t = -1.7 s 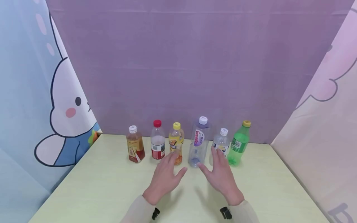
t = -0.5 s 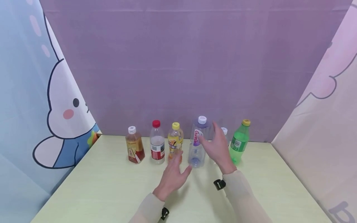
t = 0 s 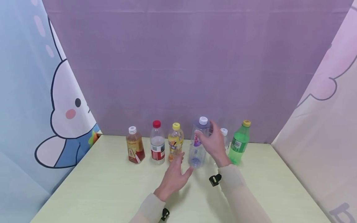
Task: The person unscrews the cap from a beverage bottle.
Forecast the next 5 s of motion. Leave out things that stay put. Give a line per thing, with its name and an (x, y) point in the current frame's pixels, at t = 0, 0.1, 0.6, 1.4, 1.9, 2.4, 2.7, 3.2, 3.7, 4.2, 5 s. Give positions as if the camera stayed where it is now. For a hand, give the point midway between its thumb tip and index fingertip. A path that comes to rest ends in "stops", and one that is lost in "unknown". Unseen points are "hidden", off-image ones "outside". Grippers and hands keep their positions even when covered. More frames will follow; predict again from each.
clear Ganten water bottle: (199, 144) (200, 144) (199, 147) (199, 153) (194, 154) (187, 156) (185, 157) (180, 156) (180, 159) (182, 161) (183, 161)
white Ganten bottle cap: (204, 120) (205, 121) (215, 124) (223, 133) (215, 134) (208, 138) (206, 140) (201, 142) (201, 147) (204, 152) (204, 153)
left hand: (187, 159) (186, 158) (187, 157) (185, 160) (183, 160) (176, 160) (175, 161) (168, 160) (167, 162) (168, 165) (169, 165)
right hand: (202, 126) (204, 126) (212, 129) (215, 138) (209, 140) (200, 144) (198, 147) (196, 149) (205, 146) (204, 149) (203, 151)

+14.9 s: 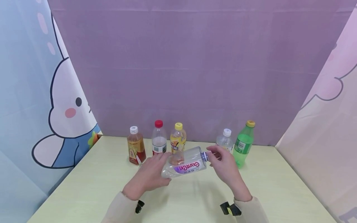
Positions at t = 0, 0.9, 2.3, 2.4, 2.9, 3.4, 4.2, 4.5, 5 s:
clear Ganten water bottle: (185, 163) (184, 163) (185, 163) (185, 163) (185, 163) (183, 159) (176, 152) (176, 150) (174, 146)
white Ganten bottle cap: (209, 155) (207, 153) (209, 155) (208, 154) (209, 153) (214, 150) (206, 158) (203, 164) (196, 179)
left hand: (171, 168) (170, 167) (171, 167) (171, 167) (171, 167) (169, 165) (164, 157) (165, 156) (164, 154)
right hand: (206, 151) (207, 152) (206, 152) (206, 152) (207, 151) (211, 148) (204, 158) (200, 165) (194, 181)

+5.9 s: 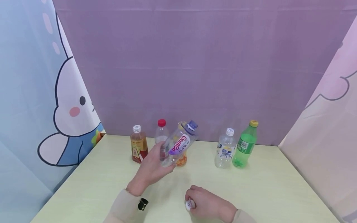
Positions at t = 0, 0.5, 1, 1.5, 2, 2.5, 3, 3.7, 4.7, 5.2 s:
clear Ganten water bottle: (178, 146) (178, 146) (178, 144) (180, 145) (183, 148) (188, 152) (192, 154) (198, 156) (206, 151) (207, 149)
left hand: (170, 154) (170, 154) (170, 154) (173, 155) (177, 157) (180, 161) (185, 162) (182, 151) (182, 131) (182, 131)
right hand: (188, 209) (186, 214) (184, 204) (185, 171) (192, 152) (191, 148) (194, 147) (204, 145) (209, 140) (210, 137)

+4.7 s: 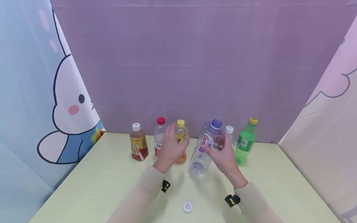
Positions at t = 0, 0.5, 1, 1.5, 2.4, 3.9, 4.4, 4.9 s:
clear Ganten water bottle: (206, 149) (207, 147) (205, 145) (203, 143) stops
yellow-capped drink bottle: (180, 142) (180, 142) (182, 142) (182, 144) (181, 148) (171, 158) (171, 159) (169, 160)
left hand: (181, 129) (182, 129) (183, 132) (183, 134) (182, 137) (175, 146) (178, 152) (180, 155)
right hand: (209, 138) (210, 135) (206, 132) (204, 132) (203, 131) (208, 146) (205, 142) (196, 149)

